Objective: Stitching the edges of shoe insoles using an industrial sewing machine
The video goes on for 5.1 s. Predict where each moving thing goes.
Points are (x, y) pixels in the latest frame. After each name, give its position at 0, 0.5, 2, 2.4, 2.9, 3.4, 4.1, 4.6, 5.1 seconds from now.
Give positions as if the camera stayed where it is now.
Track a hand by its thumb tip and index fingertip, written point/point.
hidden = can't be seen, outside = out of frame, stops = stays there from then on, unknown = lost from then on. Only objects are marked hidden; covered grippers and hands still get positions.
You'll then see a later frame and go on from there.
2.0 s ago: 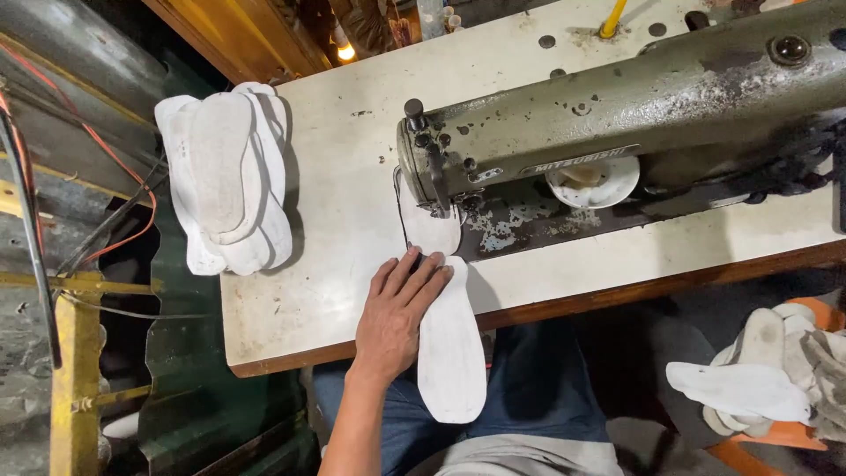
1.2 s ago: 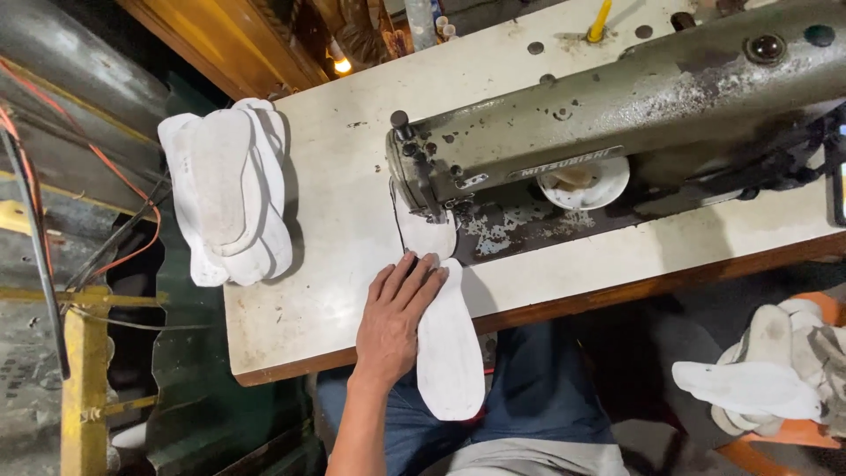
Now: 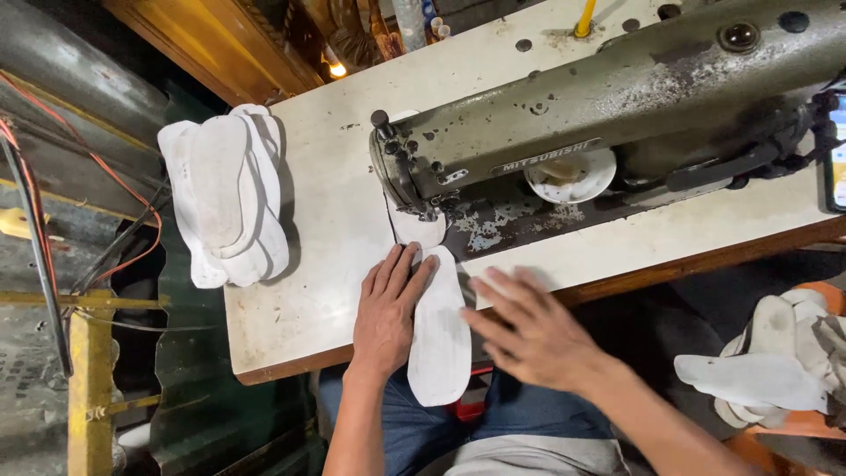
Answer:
white fabric insole: (415, 222) (419, 222) (396, 111) (396, 111) (389, 110) (376, 112) (338, 175) (348, 194) (362, 234)
white fabric insole: (439, 327) (441, 322) (437, 302) (438, 298) (438, 293) (441, 289) (436, 276) (436, 270) (428, 264)
left hand: (414, 295)/(431, 258) (395, 286)/(411, 249) (410, 271)/(406, 243) (390, 247)/(390, 224) (401, 218)/(396, 193) (396, 214)/(389, 192) (376, 206)/(337, 192) (355, 242)/(320, 218) (340, 258)/(323, 230)
right hand: (485, 344)/(464, 307) (473, 303)/(439, 293) (476, 302)/(436, 272) (473, 323)/(434, 276) (467, 324)/(434, 273) (483, 320)/(442, 263) (459, 342)/(434, 267) (441, 331)/(440, 262) (441, 335)/(437, 263)

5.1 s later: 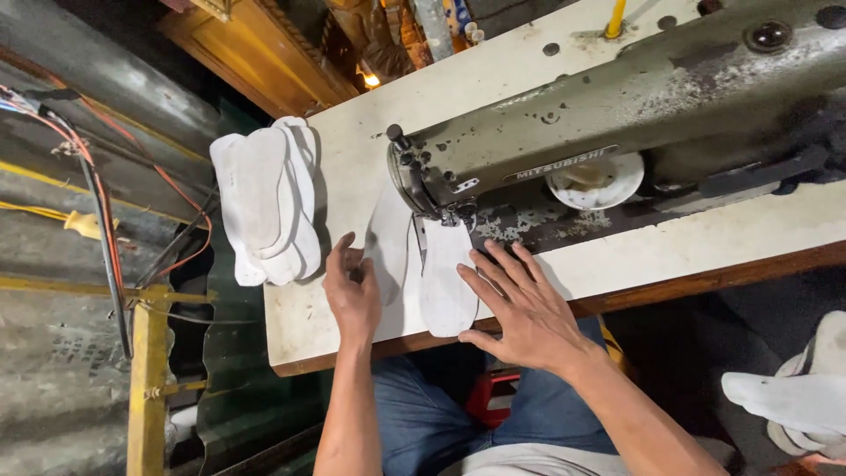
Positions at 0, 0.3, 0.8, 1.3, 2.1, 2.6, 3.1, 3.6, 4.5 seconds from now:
white fabric insole: (387, 238) (309, 209) (280, 207) stops
white fabric insole: (447, 268) (449, 266) (447, 260) (440, 252) (438, 245) stops
left hand: (367, 260)/(350, 234) (286, 249)/(277, 233) (379, 260)/(368, 237) (439, 284)/(424, 254) (434, 281)/(422, 253) (434, 279)/(421, 253) (407, 224)/(409, 206) (417, 217)/(415, 193) (420, 222)/(421, 197)
right hand: (458, 338)/(455, 268) (460, 334)/(457, 268) (459, 326)/(464, 275) (458, 314)/(462, 277) (459, 280)/(469, 254) (455, 285)/(467, 248) (457, 283)/(468, 258) (456, 282)/(466, 252) (452, 286)/(463, 248)

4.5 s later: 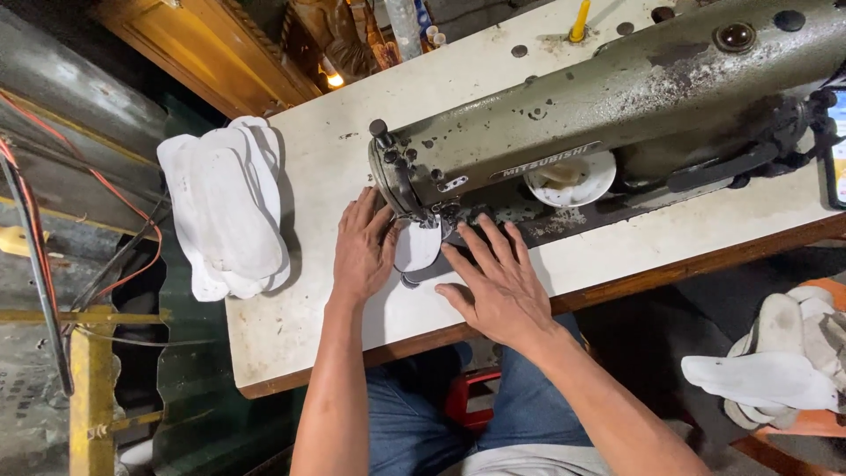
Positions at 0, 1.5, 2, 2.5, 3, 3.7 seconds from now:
white fabric insole: (416, 243) (381, 219) (376, 230) (376, 246) (402, 261) (412, 283)
left hand: (398, 225)/(397, 200) (403, 253)/(389, 236) (404, 259)/(388, 239) (405, 269)/(386, 249) (415, 293)/(393, 270) (437, 354)/(417, 324)

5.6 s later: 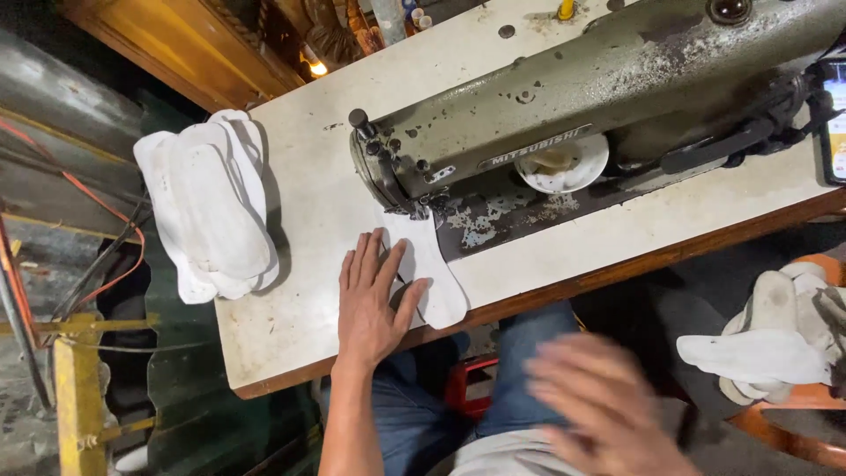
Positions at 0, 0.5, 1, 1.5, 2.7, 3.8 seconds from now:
white fabric insole: (423, 262) (422, 256) (419, 253) (417, 249) (414, 241) (415, 238)
right hand: (567, 423)/(553, 395) (493, 414)/(485, 390) (451, 316)/(452, 266) (443, 305)/(445, 265) (435, 293)/(437, 250) (440, 278)/(442, 247)

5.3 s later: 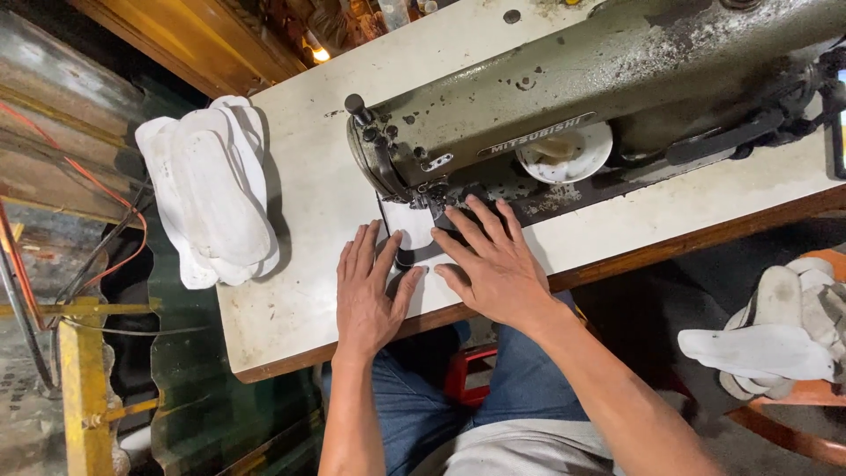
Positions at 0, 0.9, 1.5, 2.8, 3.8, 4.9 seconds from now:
white fabric insole: (407, 222) (408, 215) (410, 217) (360, 209) (391, 255) (414, 271)
left hand: (422, 270)/(400, 235) (393, 209)/(393, 178) (390, 206)/(385, 182) (403, 247)/(384, 227) (409, 310)/(380, 279) (426, 350)/(412, 324)
right hand: (435, 270)/(435, 237) (434, 269)/(427, 230) (434, 271)/(429, 229) (448, 276)/(447, 251) (674, 369)/(704, 335) (699, 353)/(704, 334)

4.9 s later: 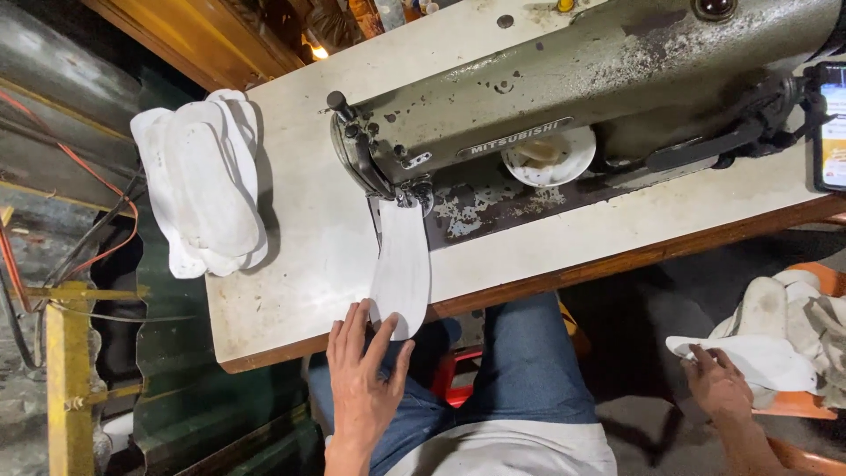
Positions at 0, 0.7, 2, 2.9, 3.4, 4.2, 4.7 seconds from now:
white fabric insole: (400, 267) (406, 260) (399, 251) (402, 243) (399, 238) stops
white fabric insole: (743, 360) (749, 360) hidden (407, 337) (394, 239) (412, 254) (419, 240)
left hand: (409, 345)/(396, 319) (403, 336)/(395, 312) (397, 318)/(387, 293) (407, 302)/(388, 265) (400, 289)/(387, 252) (398, 282)/(385, 250) (403, 273)/(385, 236)

